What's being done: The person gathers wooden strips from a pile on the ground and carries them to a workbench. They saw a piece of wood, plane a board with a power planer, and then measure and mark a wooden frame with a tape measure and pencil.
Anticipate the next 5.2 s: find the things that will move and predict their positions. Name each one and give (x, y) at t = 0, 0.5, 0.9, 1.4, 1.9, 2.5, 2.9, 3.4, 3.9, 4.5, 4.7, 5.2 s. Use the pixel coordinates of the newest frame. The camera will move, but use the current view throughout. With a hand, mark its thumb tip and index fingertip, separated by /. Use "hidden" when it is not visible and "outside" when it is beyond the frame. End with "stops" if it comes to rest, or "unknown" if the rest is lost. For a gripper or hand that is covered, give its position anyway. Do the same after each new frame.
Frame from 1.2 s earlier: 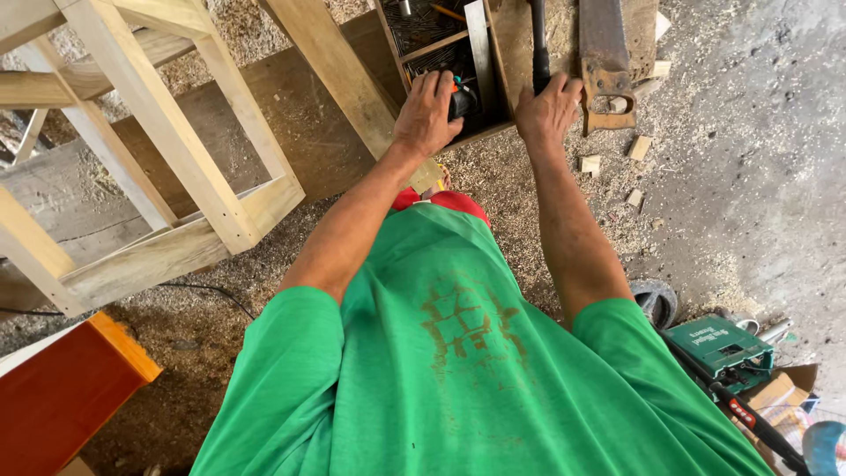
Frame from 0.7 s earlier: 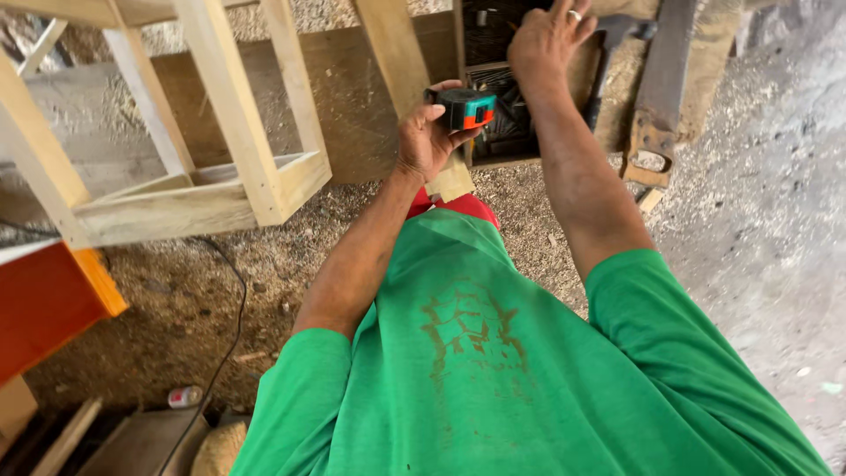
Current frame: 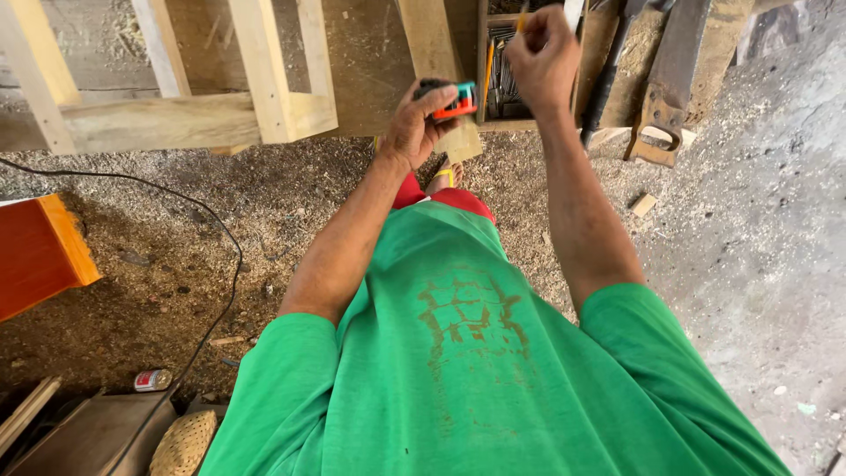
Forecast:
teal and black tape measure: (449, 100) (349, 175) (263, 221) (253, 190) (85, 122) (101, 119) (102, 119) (93, 122) (93, 118) (76, 129) stops
yellow pencil: (521, 25) (379, 164) (352, 180) (317, 200) (382, 121) (310, 142) (260, 142) (240, 154) (237, 152) stops
left hand: (446, 91)/(444, 83) (334, 169)/(348, 158) (250, 219)/(264, 199) (273, 208)/(251, 176) (120, 116)/(65, 103) (135, 112)/(62, 97) (136, 109)/(60, 98) (131, 115)/(57, 103) (130, 111)/(56, 98) (115, 118)/(35, 109) (116, 116)/(36, 107) (116, 113)/(40, 104)
right hand: (525, 33)/(524, 32) (378, 168)/(379, 153) (282, 215)/(289, 213) (290, 196)/(298, 189) (351, 92)/(357, 77) (331, 139)/(320, 129) (257, 128)/(269, 134) (238, 135)/(234, 139) (233, 135)/(230, 141) (233, 135)/(227, 140) (233, 133)/(228, 139) (228, 129)/(225, 137)

